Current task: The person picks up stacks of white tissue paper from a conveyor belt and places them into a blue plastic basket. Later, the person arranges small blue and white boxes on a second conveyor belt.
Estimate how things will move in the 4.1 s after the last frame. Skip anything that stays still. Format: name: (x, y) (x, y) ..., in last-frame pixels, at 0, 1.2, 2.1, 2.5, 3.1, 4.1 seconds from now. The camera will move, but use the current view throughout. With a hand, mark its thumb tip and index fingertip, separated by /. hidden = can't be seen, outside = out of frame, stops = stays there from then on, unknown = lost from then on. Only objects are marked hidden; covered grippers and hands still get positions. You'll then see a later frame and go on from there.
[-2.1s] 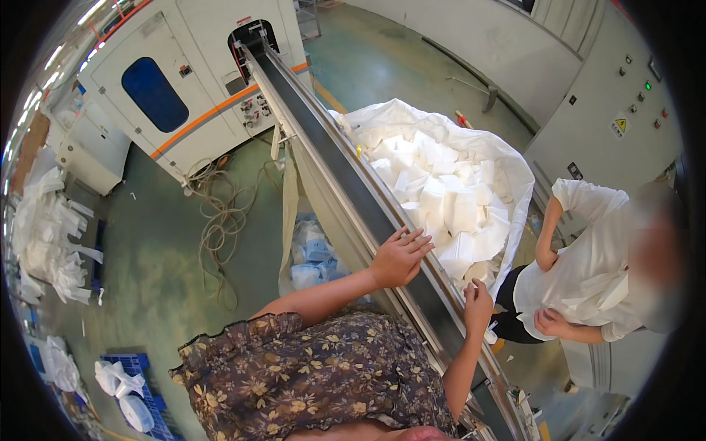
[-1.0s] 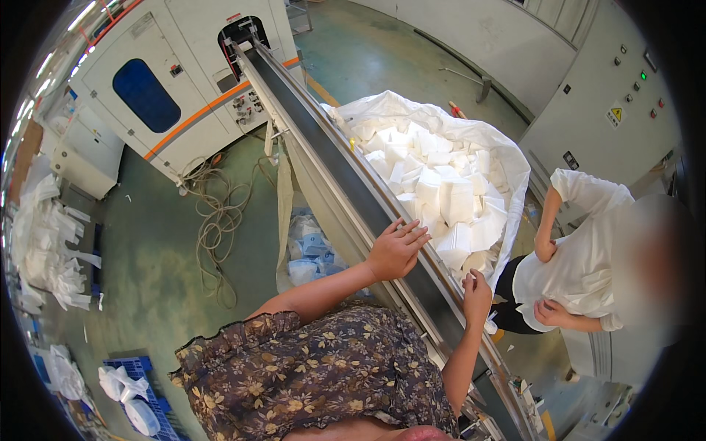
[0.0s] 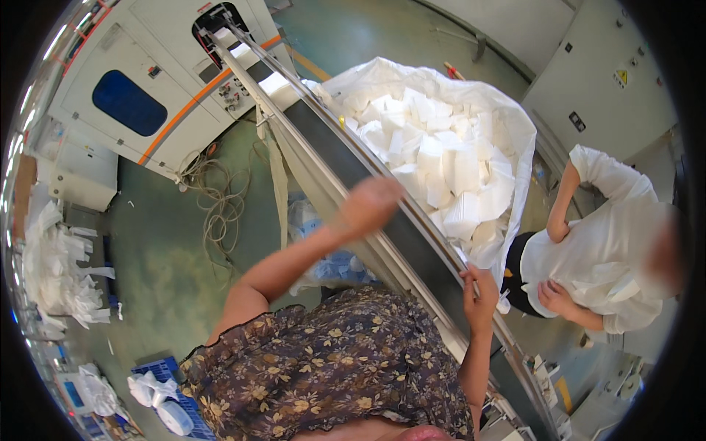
white tissue stack: (279, 90) (514, 298) (497, 225) (489, 220) hidden hidden
left hand: (394, 205)/(403, 191) (478, 287)/(480, 255) (407, 222)/(414, 213) (412, 238)/(418, 237) (419, 242)/(424, 242) (323, 131)/(317, 119)
right hand: (468, 279)/(469, 263) (538, 326)/(497, 282) (470, 249)/(500, 223) (468, 243)/(498, 223) (476, 234)/(476, 231) (496, 278)/(502, 263)

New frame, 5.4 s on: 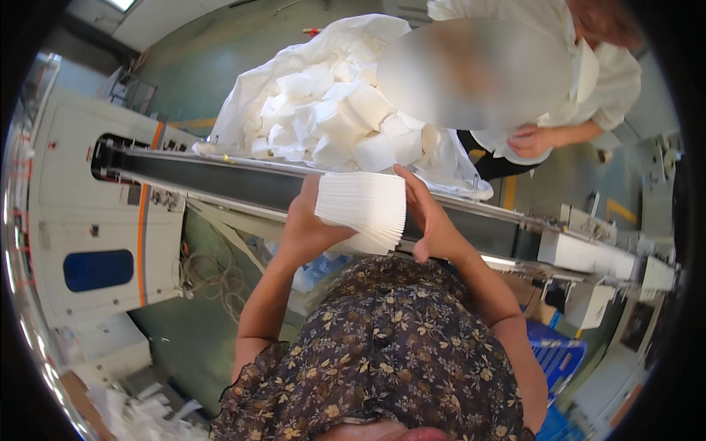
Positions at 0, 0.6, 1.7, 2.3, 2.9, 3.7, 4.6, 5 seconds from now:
white tissue stack: (362, 207) (417, 184) (457, 166) hidden hidden hidden hidden hidden
white tissue stack: hidden hidden hidden (99, 183) (99, 183) (266, 190) (445, 222) (402, 202)
left hand: (359, 225)/(339, 181) (309, 168)/(362, 158) (340, 182)/(340, 171) (354, 192)/(353, 187) (355, 191)/(354, 187) (261, 195)/(252, 179) (412, 265)/(395, 148) (385, 228)/(367, 174)
right hand: (417, 258)/(397, 166) (442, 179)/(411, 175) (471, 170)/(428, 153) (429, 175)/(427, 162) (425, 176)/(419, 166) (363, 204)/(365, 201) (449, 253)/(456, 194) (428, 228)/(437, 146)

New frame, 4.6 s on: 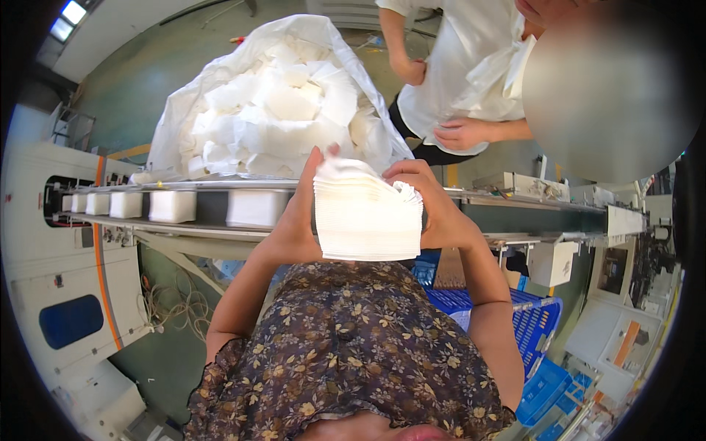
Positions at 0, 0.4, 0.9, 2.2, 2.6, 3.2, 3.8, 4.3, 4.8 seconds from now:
white tissue stack: (367, 212) (330, 199) (277, 109) hidden hidden hidden hidden hidden hidden
white tissue stack: hidden hidden hidden (77, 213) (134, 209) (292, 216) (302, 208) (323, 180) (339, 177)
left hand: (356, 259)/(317, 146) (324, 226)/(297, 176) (230, 187)/(238, 170) (235, 186)/(232, 177) (137, 206)/(123, 210) (301, 224)/(295, 203) (307, 231)/(269, 181) (221, 189)/(265, 169) (232, 183)/(276, 166)
right hand: (392, 240)/(386, 180) (366, 219)/(363, 136) (352, 132)/(353, 132) (361, 170)/(360, 163) (373, 182)/(370, 173) (342, 238)/(331, 220) (351, 235)/(330, 177) (354, 183)/(323, 187) (360, 181)/(327, 188)

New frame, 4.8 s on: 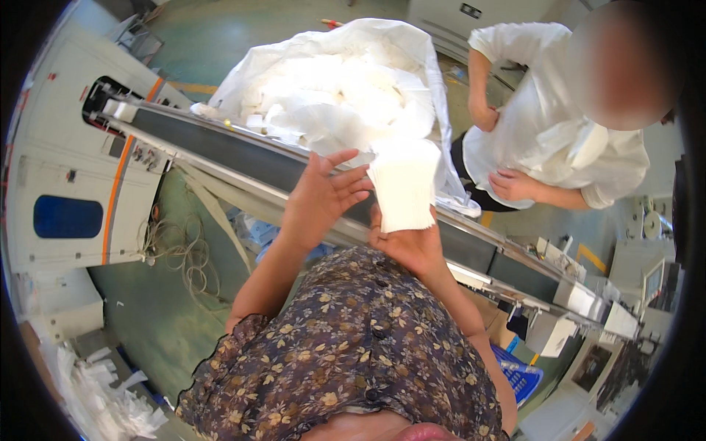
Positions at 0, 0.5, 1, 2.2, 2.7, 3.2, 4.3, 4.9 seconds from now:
white tissue stack: (405, 185) (374, 102) hidden hidden hidden hidden hidden hidden
white tissue stack: (125, 111) (125, 111) (125, 111) (468, 215) (406, 175) (390, 153) hidden hidden
white tissue stack: hidden hidden hidden hidden hidden hidden (112, 121) (246, 136)
left hand: (311, 151)/(355, 153) (382, 216)/(382, 208) (389, 251)/(394, 243) (422, 280)/(435, 158) (393, 194)/(377, 143) (369, 150)/(399, 163) (395, 229)/(402, 220) (237, 136)/(212, 125)
right hand: (424, 197)/(391, 191) (419, 176)/(436, 154) (399, 208)/(398, 204) (477, 247)/(506, 188) (424, 227)/(465, 136) (483, 144)/(442, 158) (569, 275)/(579, 274) (471, 230)/(460, 217)

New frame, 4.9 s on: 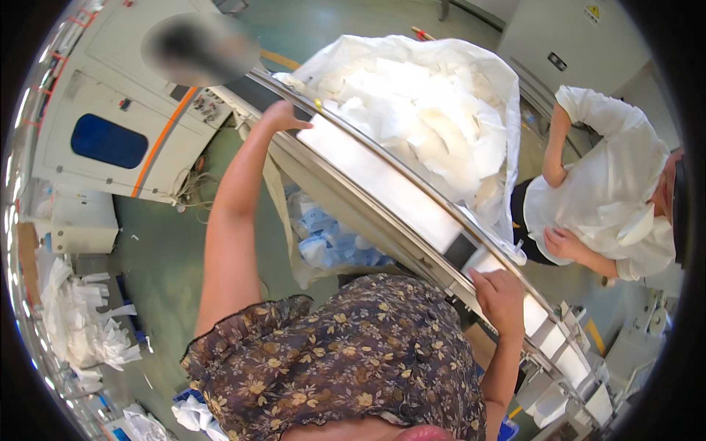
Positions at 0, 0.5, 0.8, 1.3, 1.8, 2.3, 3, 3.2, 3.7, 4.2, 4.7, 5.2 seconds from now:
white tissue stack: (317, 133) (451, 256) (415, 223) (495, 198) (502, 226) (487, 225) hidden hidden hidden hidden hidden hidden
left hand: (310, 131)/(291, 113) (432, 253)/(427, 242) (389, 227)/(388, 216) (410, 235)/(408, 190) (429, 163)/(452, 194) (424, 174)/(449, 198) (437, 250)/(450, 247) (424, 270)/(436, 266) (435, 290)/(446, 283) (437, 270)/(442, 261) (441, 264)/(449, 258) (423, 209)/(427, 204)
right hand: (482, 287)/(476, 271) (461, 305)/(458, 289) (465, 304)/(462, 291) (483, 276)/(457, 209) (500, 240)/(477, 228) (495, 240)/(473, 230) (506, 201)/(503, 195) (546, 223)/(544, 214) (580, 354)/(582, 345) (455, 251)/(481, 228) (512, 267)/(527, 249) (515, 286)/(531, 265)

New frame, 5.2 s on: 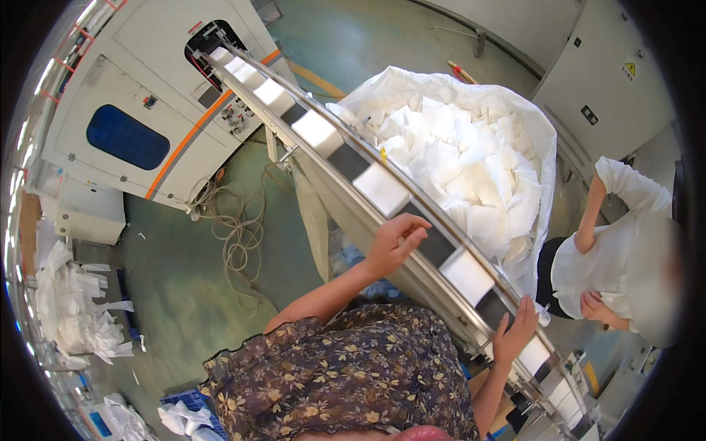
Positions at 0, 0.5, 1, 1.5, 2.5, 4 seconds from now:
white tissue stack: hidden (216, 57) (216, 57) (216, 57) (216, 57) (438, 240)
white tissue stack: hidden (224, 65) (224, 65) (224, 65) (397, 204) (541, 303)
left hand: (423, 233)/(428, 228) (381, 212)/(389, 219) (375, 213)/(393, 225) (264, 204)/(289, 202) (385, 215)/(405, 216) (446, 228)/(446, 230)
right hand: (508, 317)/(526, 297) (540, 308)/(558, 288) (490, 205)/(483, 191) (399, 185)/(394, 199) (512, 305)/(507, 305) (520, 311)/(513, 304)

